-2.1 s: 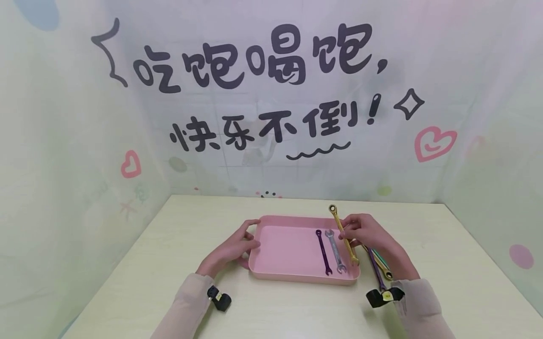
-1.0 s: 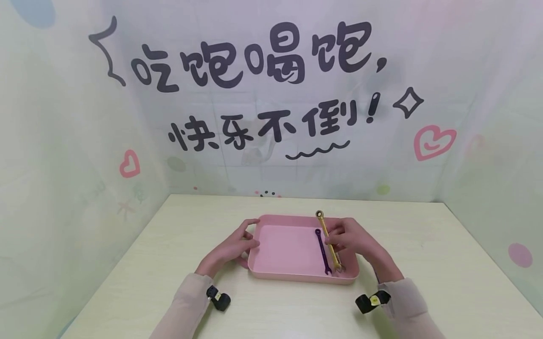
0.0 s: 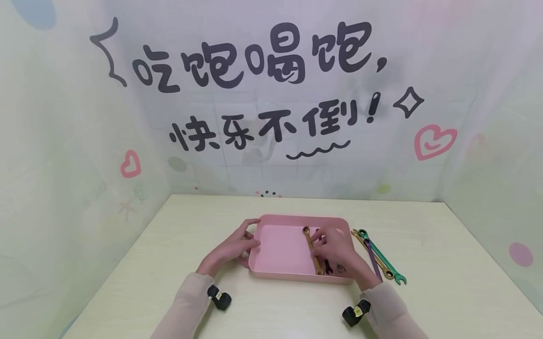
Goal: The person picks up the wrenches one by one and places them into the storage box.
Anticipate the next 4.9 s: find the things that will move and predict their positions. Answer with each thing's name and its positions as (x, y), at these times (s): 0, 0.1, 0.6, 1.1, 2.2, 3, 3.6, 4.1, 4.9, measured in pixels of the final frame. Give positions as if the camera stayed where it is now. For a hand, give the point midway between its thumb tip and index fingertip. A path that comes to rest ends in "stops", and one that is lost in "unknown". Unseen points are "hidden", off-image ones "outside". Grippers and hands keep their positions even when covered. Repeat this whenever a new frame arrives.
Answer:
purple ratchet wrench: (373, 261) (373, 261) (373, 261) (373, 261) (376, 262) (376, 254) (372, 241) (367, 240) (365, 238)
right hand: (303, 246) (302, 248) (311, 238) (352, 227) (364, 252) (362, 243) (358, 229) (353, 228) (352, 226)

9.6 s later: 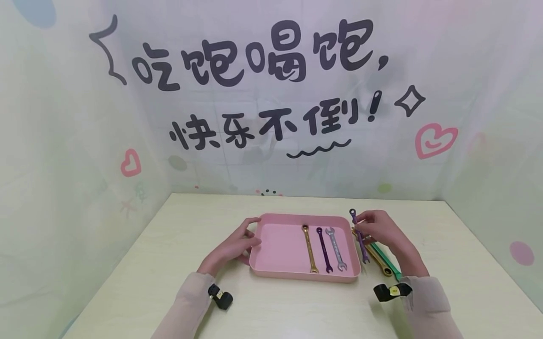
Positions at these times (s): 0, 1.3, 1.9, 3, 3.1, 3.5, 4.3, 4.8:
purple ratchet wrench: (360, 236) (351, 236) (350, 236) stops

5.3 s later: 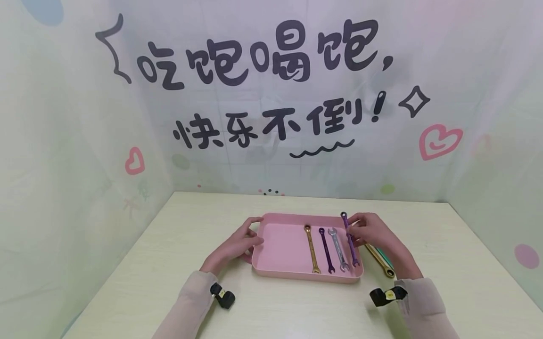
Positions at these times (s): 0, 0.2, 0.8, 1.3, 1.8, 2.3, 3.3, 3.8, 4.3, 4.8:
purple ratchet wrench: (350, 239) (349, 240) (349, 240) (344, 240) (339, 241) (332, 241) (305, 249) (298, 250) stops
right hand: (338, 227) (338, 227) (337, 227) (332, 228) (326, 228) (321, 229) (297, 242) (295, 243) (315, 231) (344, 225)

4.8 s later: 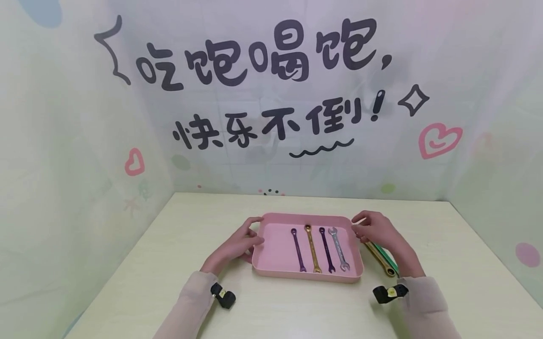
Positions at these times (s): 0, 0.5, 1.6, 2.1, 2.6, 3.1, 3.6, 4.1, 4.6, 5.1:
right hand: (344, 224) (359, 225) (361, 236) (366, 239) stops

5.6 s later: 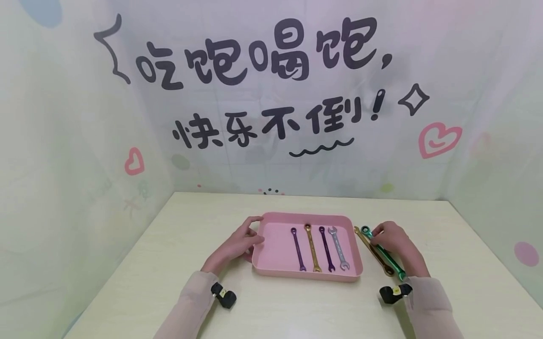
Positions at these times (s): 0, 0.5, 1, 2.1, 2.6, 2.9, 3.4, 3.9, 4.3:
green ratchet wrench: (384, 253) (385, 254) (385, 253) (384, 253) (384, 253) (384, 252) (383, 250) (379, 244) (377, 246)
right hand: (364, 238) (364, 238) (364, 238) (365, 238) (364, 240) (363, 238) (364, 233) (364, 227) (362, 228)

